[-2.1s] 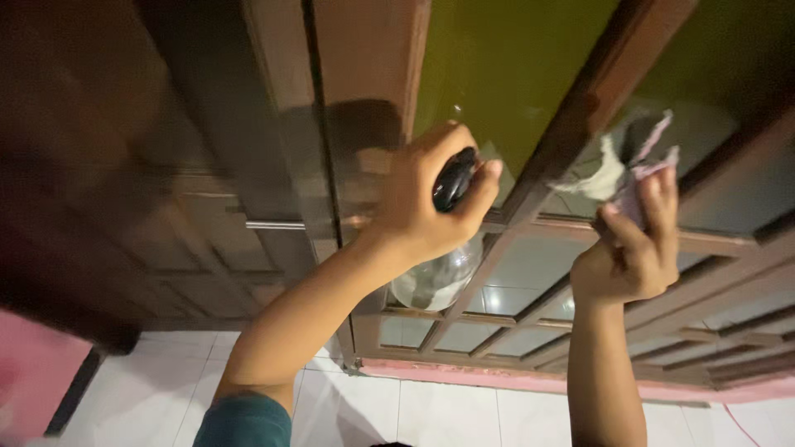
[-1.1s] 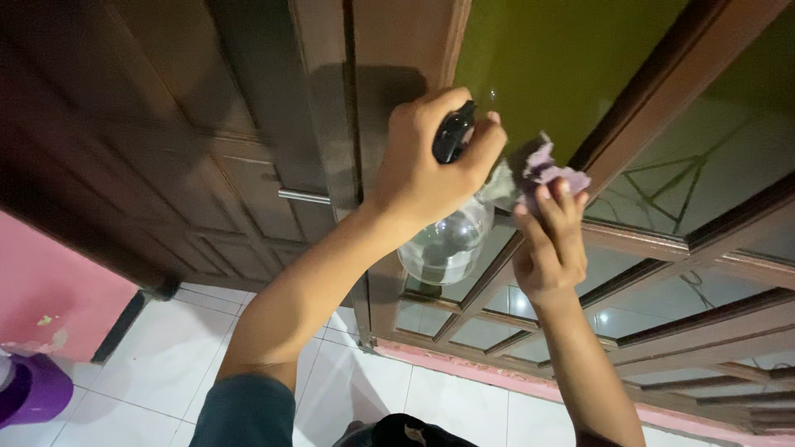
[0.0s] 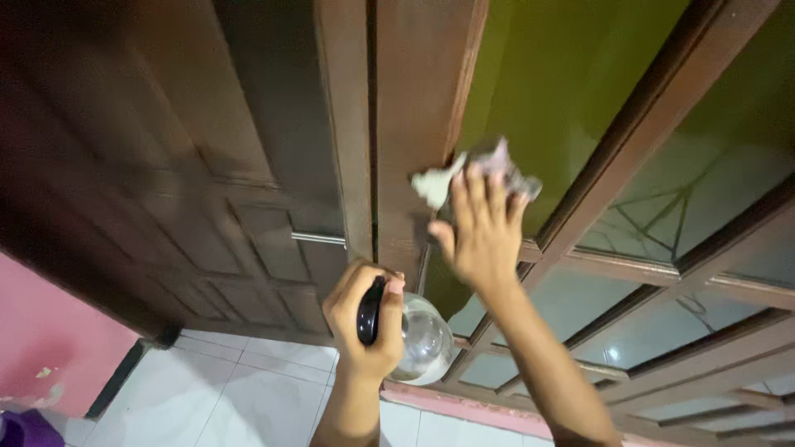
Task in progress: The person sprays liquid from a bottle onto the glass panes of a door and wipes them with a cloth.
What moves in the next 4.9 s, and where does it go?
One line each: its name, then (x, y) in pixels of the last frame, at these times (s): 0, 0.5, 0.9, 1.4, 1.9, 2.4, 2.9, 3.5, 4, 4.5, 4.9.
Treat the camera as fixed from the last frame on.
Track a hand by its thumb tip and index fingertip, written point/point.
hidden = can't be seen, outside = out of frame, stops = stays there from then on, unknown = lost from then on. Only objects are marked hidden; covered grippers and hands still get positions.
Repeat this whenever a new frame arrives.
clear spray bottle with black trigger: (405, 333) (398, 338) (399, 343) (399, 341) (389, 335) (409, 346) (408, 358) (414, 364) (495, 391) (546, 380) (542, 404)
lilac and grey cloth: (478, 178) outside (489, 190) outside (565, 7) (513, 249) (508, 251) (504, 254) (690, 263) (729, 290) (694, 308)
left hand: (392, 285)/(392, 287) (391, 291)/(392, 292) (394, 295)/(393, 298) (400, 301)/(398, 303) (393, 298)/(386, 293) (405, 314)/(410, 299) (407, 323)/(410, 306) (412, 334)/(417, 317) (511, 324)/(507, 319) (597, 296)/(567, 297) (586, 317)/(570, 317)
right hand: (431, 225)/(458, 175) outside (436, 223)/(475, 181) (554, 19)/outside (477, 19)/outside (484, 268)/(500, 237) unknown

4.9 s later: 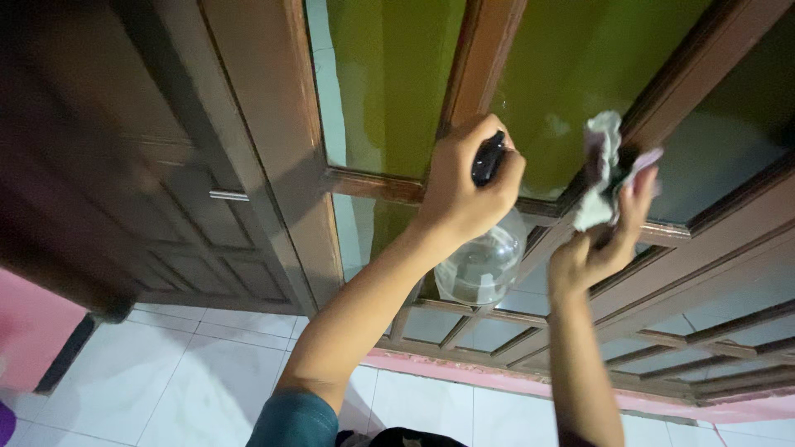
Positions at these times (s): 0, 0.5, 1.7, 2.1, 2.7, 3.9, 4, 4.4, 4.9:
clear spray bottle with black trigger: (481, 233) (530, 227) (482, 217) (460, 205) (418, 209) (405, 210) (403, 208) (412, 212) (393, 213)
lilac and grey cloth: (611, 171) (607, 237) (713, 197) (572, 108) hidden hidden hidden (561, 152) (493, 181)
left hand: (519, 148)/(507, 151) (563, 159)/(536, 128) (510, 183)/(511, 171) (479, 181)/(475, 130) (429, 191)/(421, 153) (416, 205)/(407, 158) (413, 206)/(405, 159) (421, 208)/(412, 163) (405, 204)/(392, 158)
right hand: (600, 215)/(622, 184) (606, 266)/(633, 228) (696, 215)/(779, 196) (547, 123)/(573, 98) outside unknown

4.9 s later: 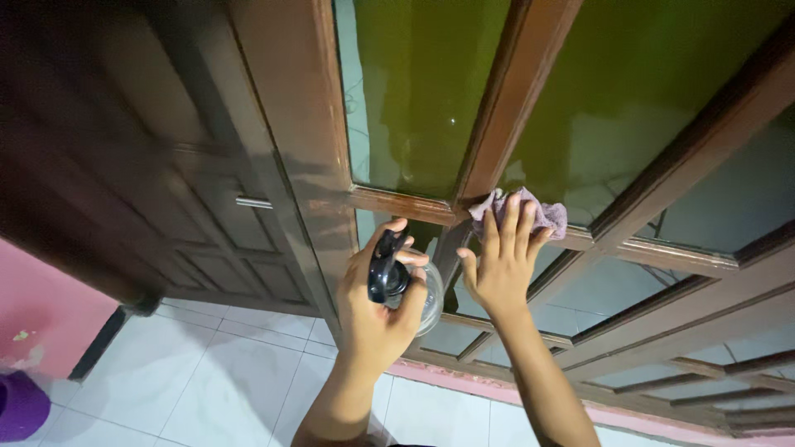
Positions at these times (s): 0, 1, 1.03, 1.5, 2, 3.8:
clear spray bottle with black trigger: (402, 287) (405, 298) (407, 301) (447, 299) (447, 323) (486, 274)
lilac and grey cloth: (518, 215) (536, 210) (537, 210) (547, 207) hidden hidden
left hand: (416, 273)/(400, 224) (419, 285)/(406, 235) (421, 286)/(407, 237) (464, 285)/(455, 233) (460, 313)/(455, 264) (505, 246)/(500, 205)
right hand: (463, 247)/(493, 208) outside outside (497, 228)/(541, 180) unknown

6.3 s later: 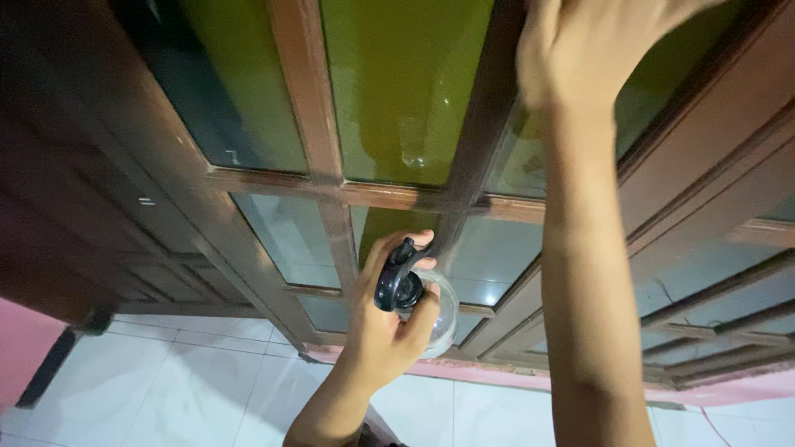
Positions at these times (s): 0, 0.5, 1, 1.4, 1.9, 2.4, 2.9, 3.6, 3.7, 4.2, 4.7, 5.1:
clear spray bottle with black trigger: (416, 300) (427, 303) (434, 303) (473, 295) (485, 289) (443, 310) (411, 315) (412, 308) (411, 303) (406, 303) (408, 309) (420, 309)
lilac and grey cloth: hidden (626, 136) (588, 163) (564, 181) (618, 201) (533, 232) (520, 275) (525, 275) (563, 246) (503, 256) (580, 235) (609, 255)
left hand: (432, 289)/(424, 238) (442, 292)/(437, 244) (448, 291)/(443, 246) (484, 275)/(477, 239) (504, 257)/(490, 254) (449, 279)/(443, 270) (415, 288)/(410, 276) (416, 283)/(413, 273) (415, 280)/(412, 271) (409, 284)/(406, 273) (413, 286)/(409, 280) (431, 278)/(421, 279)

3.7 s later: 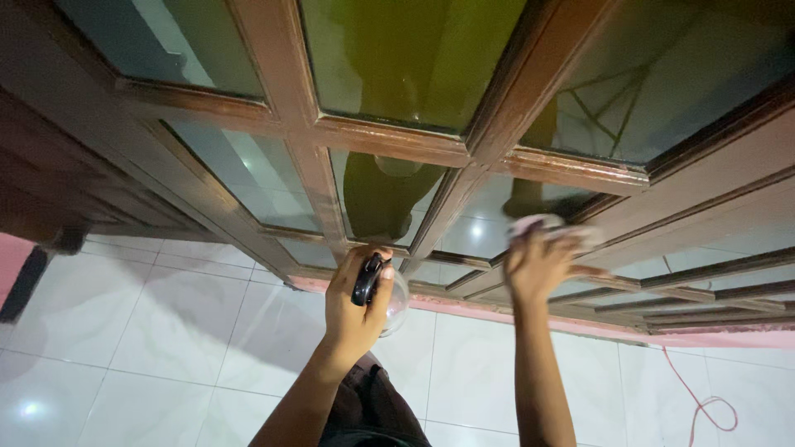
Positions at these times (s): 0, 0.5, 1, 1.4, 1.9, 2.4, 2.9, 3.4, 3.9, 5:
clear spray bottle with black trigger: (379, 294) (374, 293) (375, 297) (388, 288) (328, 314) (300, 317) (304, 322) (307, 322) (292, 334) (290, 292)
lilac and grey cloth: (551, 235) (484, 231) (574, 229) (605, 265) (439, 236) (489, 236) (428, 243) (539, 188) (441, 267) (392, 177)
left hand: (387, 269)/(386, 255) (380, 271)/(378, 257) (384, 272)/(380, 262) (405, 257)/(394, 255) (336, 294)/(333, 282) (308, 298)/(307, 286) (309, 303)/(309, 290) (320, 306)/(318, 293) (300, 310)/(299, 299) (299, 267)/(298, 260)
right hand: (522, 241)/(544, 222) (444, 241)/(467, 223) (533, 230)/(563, 224) (566, 284)/(603, 281) (418, 239)/(419, 227) (474, 238)/(498, 237) (428, 251)/(430, 228) (513, 191)/(528, 196) (440, 277)/(429, 261) (385, 205)/(375, 190)

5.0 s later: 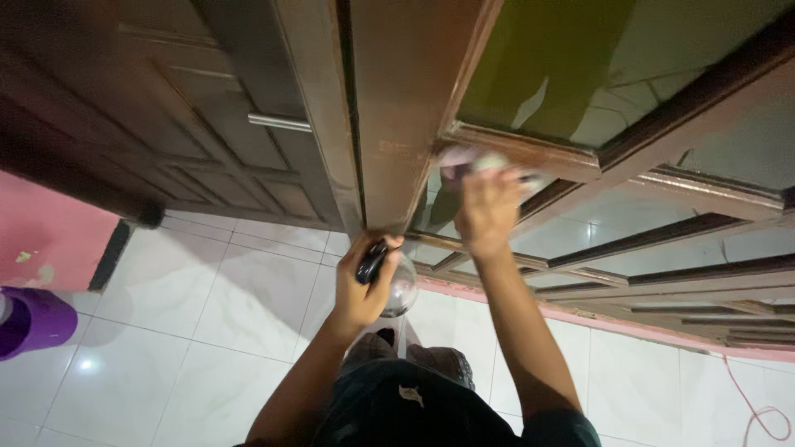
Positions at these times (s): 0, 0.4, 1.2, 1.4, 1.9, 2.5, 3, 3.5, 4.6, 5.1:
clear spray bottle with black trigger: (386, 278) (357, 295) (354, 299) (358, 300) (361, 295) (361, 301) (378, 295) (424, 299) (549, 289) (572, 303)
lilac and grey cloth: (482, 168) (447, 253) (460, 185) (438, 229) (464, 246) (471, 192) (517, 234) (509, 263) (711, 415) (705, 369)
left hand: (397, 254)/(394, 247) (360, 271)/(362, 262) (359, 276)/(360, 263) (362, 277)/(362, 266) (370, 277)/(369, 264) (367, 280)/(368, 269) (378, 272)/(378, 260) (440, 282)/(437, 270) (577, 287)/(576, 276) (610, 310)/(615, 293)
right hand: (469, 197)/(465, 181) (447, 262)/(440, 243) (443, 208)/(438, 191) (433, 245)/(423, 230) (462, 262)/(449, 246) (467, 206)/(460, 196) (516, 246)/(507, 234) (507, 272)/(500, 261) (713, 442)/(740, 427) (719, 411)/(713, 386)

